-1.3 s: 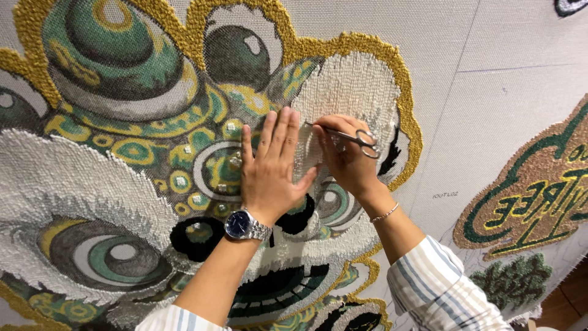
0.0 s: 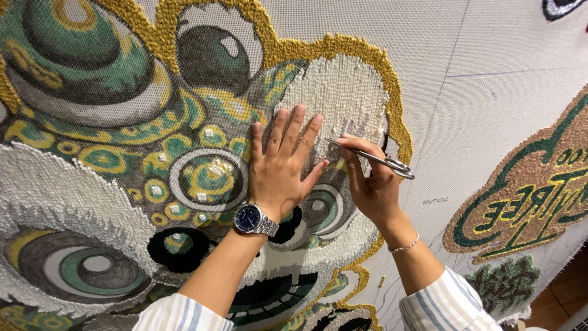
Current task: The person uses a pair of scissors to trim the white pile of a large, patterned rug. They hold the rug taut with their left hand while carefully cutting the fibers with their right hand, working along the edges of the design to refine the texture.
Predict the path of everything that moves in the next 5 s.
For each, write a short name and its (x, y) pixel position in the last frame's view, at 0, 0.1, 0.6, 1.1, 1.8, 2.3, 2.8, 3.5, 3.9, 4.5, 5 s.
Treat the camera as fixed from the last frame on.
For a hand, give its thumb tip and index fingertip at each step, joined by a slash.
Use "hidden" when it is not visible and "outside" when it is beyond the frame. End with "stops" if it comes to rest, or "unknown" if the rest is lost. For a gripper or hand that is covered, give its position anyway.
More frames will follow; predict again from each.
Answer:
small silver scissors: (371, 157) (370, 157) (360, 152) (367, 152) (367, 151) (364, 151) (359, 152) (362, 150) (364, 151) stops
right hand: (345, 152)/(344, 141) (345, 152)/(343, 141) (336, 148)/(335, 137) (343, 146)/(343, 138) (342, 147)/(341, 138) (339, 146)/(339, 137) (334, 148)/(333, 138) (338, 144)/(339, 135) stops

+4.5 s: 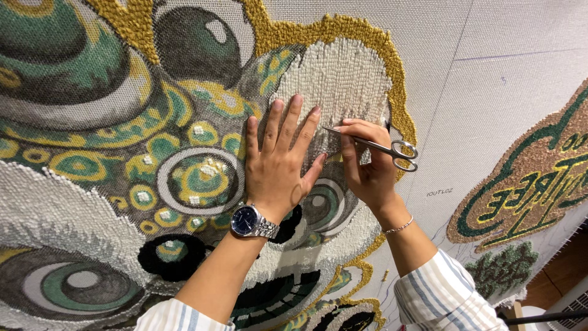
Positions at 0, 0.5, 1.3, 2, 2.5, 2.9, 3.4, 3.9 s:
small silver scissors: (371, 143) (371, 144) (385, 141) (380, 135) (376, 134) (379, 135) (376, 135) (381, 137)
right hand: (343, 138)/(344, 130) (344, 139)/(343, 130) (359, 134)/(361, 123) (352, 128)/(354, 117) (349, 126)/(351, 118) (353, 127)/(353, 118) stops

